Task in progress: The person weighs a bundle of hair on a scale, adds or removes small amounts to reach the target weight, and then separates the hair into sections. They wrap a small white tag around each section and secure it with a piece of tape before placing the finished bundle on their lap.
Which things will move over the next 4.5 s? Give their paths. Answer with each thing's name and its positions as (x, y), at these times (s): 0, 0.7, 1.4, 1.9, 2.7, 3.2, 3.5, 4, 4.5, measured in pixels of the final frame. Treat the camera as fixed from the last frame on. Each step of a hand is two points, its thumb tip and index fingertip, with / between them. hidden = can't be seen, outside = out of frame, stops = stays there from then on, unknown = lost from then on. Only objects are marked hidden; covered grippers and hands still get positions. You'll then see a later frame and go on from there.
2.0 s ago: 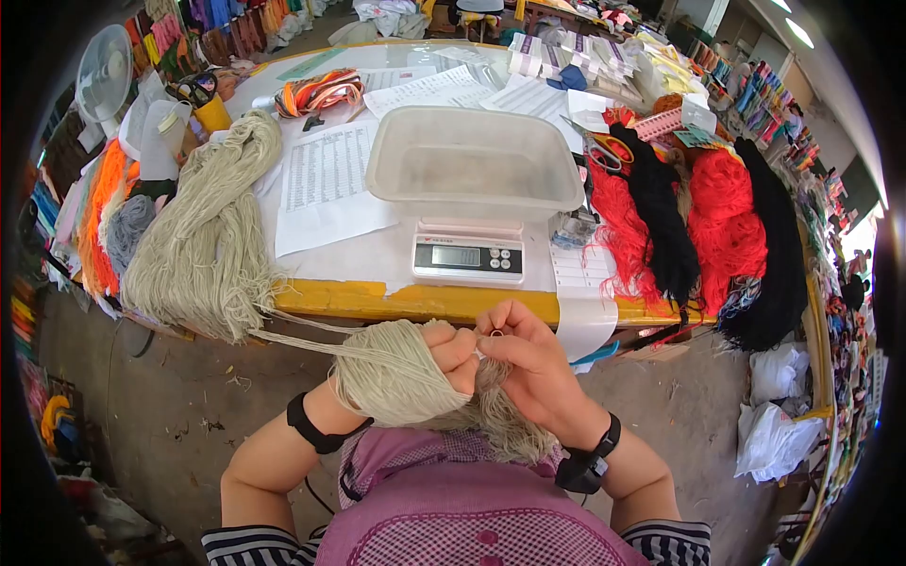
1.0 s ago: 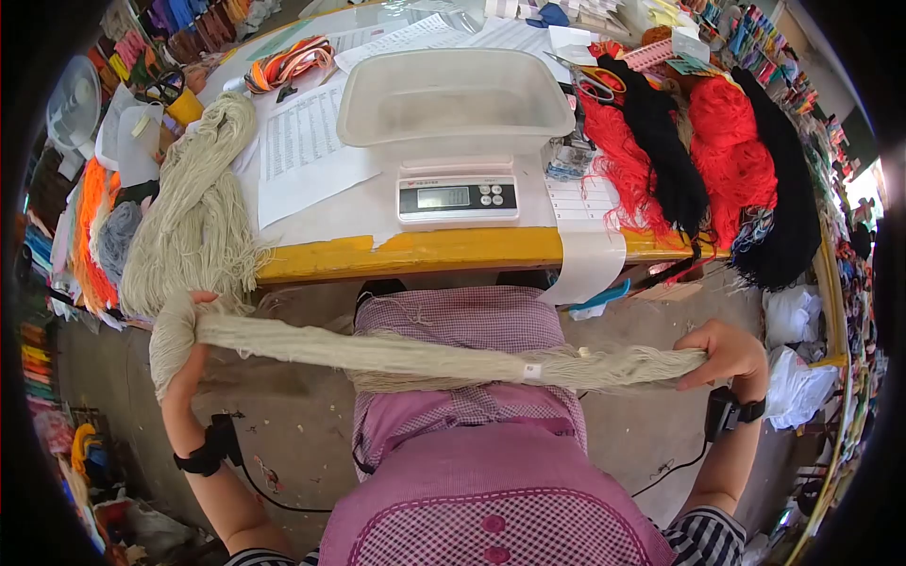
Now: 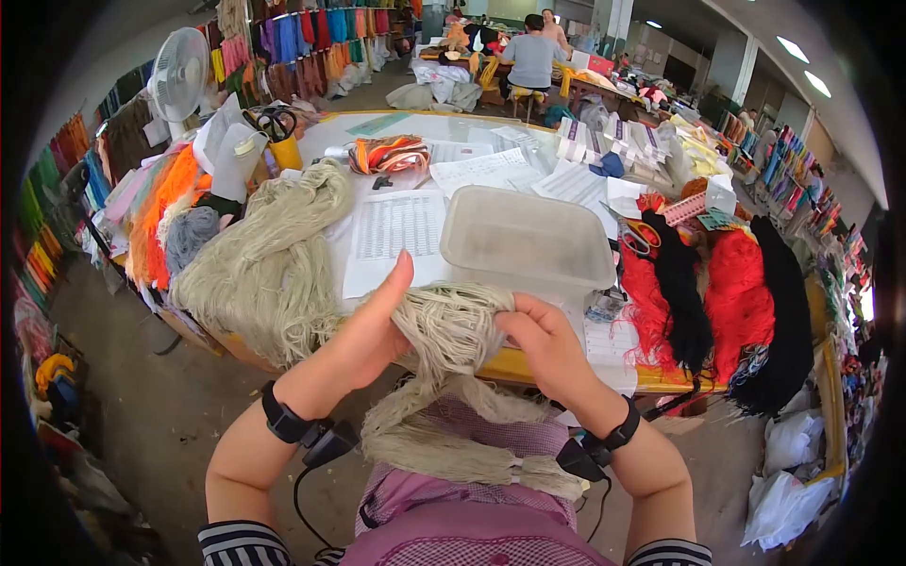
loose beige hair hank: (450, 325) (460, 321) (464, 331) (402, 382) (259, 419) (263, 400) (280, 383) (312, 362) (440, 350)
beige hair bundle: hidden hidden hidden (572, 371) (778, 383) (732, 213) (590, 102) (512, 231) (500, 235)
left hand: (396, 247)/(460, 288) (472, 313)/(478, 308) (478, 345)/(480, 327) (242, 284)/(241, 315) (200, 357)/(201, 371) (255, 375)/(253, 384) (262, 358)/(263, 374) (287, 303)/(311, 301) (433, 326)/(467, 323)
right hand: (492, 324)/(475, 312) (509, 318)/(492, 317) (505, 345)/(496, 329) (689, 402)/(673, 386) (840, 299)/(835, 305) unknown

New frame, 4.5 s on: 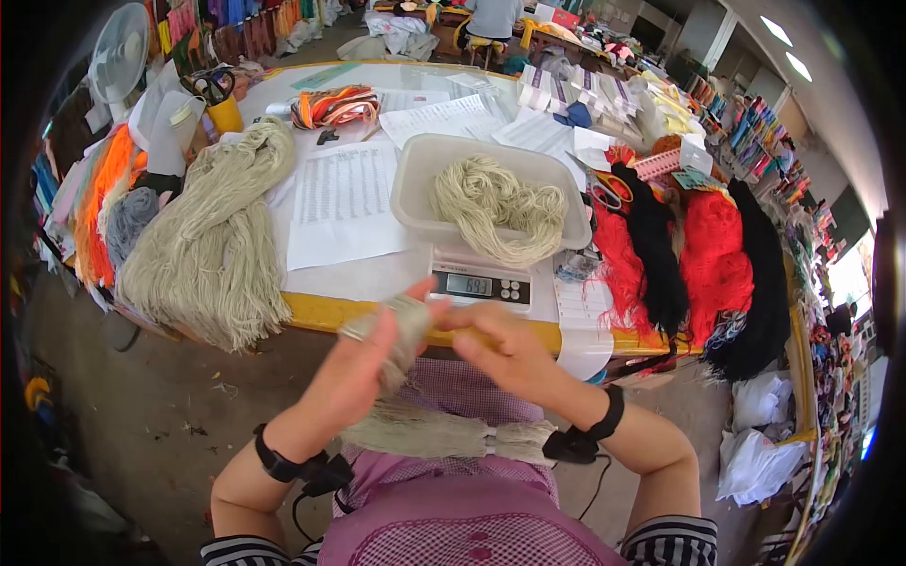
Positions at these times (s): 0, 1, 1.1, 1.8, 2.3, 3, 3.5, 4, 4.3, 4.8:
loose beige hair hank: (396, 334) (377, 333) (372, 328) (289, 377) (278, 419) (242, 412) (261, 358) (406, 331) (418, 333) (354, 322)
thin wisp of beige hair: hidden hidden hidden (408, 312) (483, 77) (544, 40) hidden hidden hidden hidden
left hand: (386, 307)/(426, 296) (399, 339)/(417, 319) (388, 332)/(406, 314) (214, 344)/(216, 354) (220, 454)/(224, 459) (201, 381)/(206, 390) (215, 308)/(220, 326) (429, 329)/(452, 320) (447, 335)/(461, 313) (375, 300)/(374, 262)
right hand: (460, 343)/(460, 311) (430, 341)/(421, 335) (429, 336)/(420, 330) (457, 246)/(473, 258) unknown

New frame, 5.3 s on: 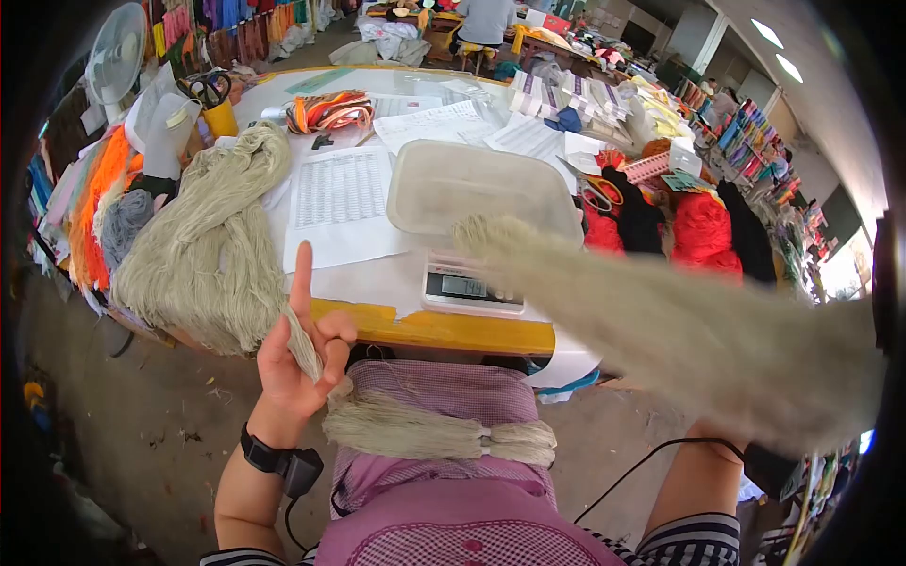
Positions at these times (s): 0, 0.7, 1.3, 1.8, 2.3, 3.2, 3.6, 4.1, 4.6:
loose beige hair hank: (304, 347) (462, 347) (472, 354) (450, 344) (454, 345) (412, 316) (417, 330) (402, 342) (403, 353)
beige hair bundle: (665, 325) (527, 396) (528, 384) (515, 373) (512, 377) (466, 378) (477, 381) (504, 389) (485, 374)
small white tag: hidden hidden (590, 309) (590, 307) (520, 353) (478, 340) (476, 365) (491, 365) (485, 345)
left hand: (288, 306)/(309, 259) (528, 410)/(537, 307) (521, 382)/(524, 370) (502, 368)/(503, 346) (514, 376)/(504, 295) (470, 350)/(475, 293) (470, 362)/(478, 325) (474, 385)/(484, 376) (482, 350)/(478, 337)

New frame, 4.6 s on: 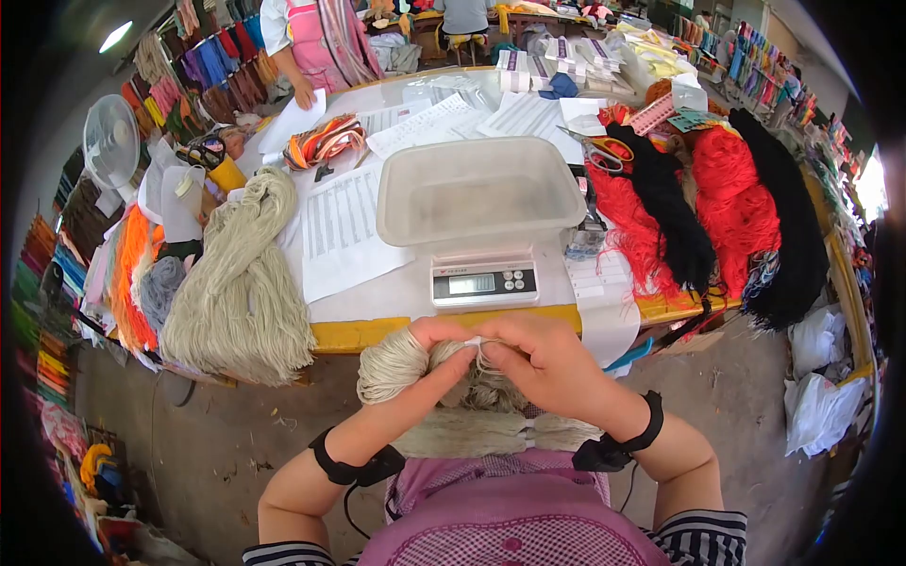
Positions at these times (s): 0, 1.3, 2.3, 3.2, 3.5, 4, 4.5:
loose beige hair hank: (391, 365) (363, 354) (360, 352) (334, 339) (345, 342) (353, 373) (368, 396)
beige hair bundle: (478, 375) (450, 377) (444, 387) (438, 364) (437, 377) (451, 377) (468, 377)
small white tag: (474, 345) (435, 350) (436, 355) (416, 324) (419, 311) (433, 333) (468, 356)
left hand: (472, 351)/(464, 338) (429, 350)/(425, 352) (430, 346)/(423, 346) (401, 326)/(401, 324) (411, 330)/(412, 330) (431, 360)/(423, 347) (442, 379)/(451, 359)
right hand: (488, 351)/(479, 332) (604, 227)/(602, 229) (445, 372)/(447, 312) (453, 337)/(453, 326) (432, 337)/(429, 324) (444, 337)/(441, 325) (459, 316)/(454, 317)

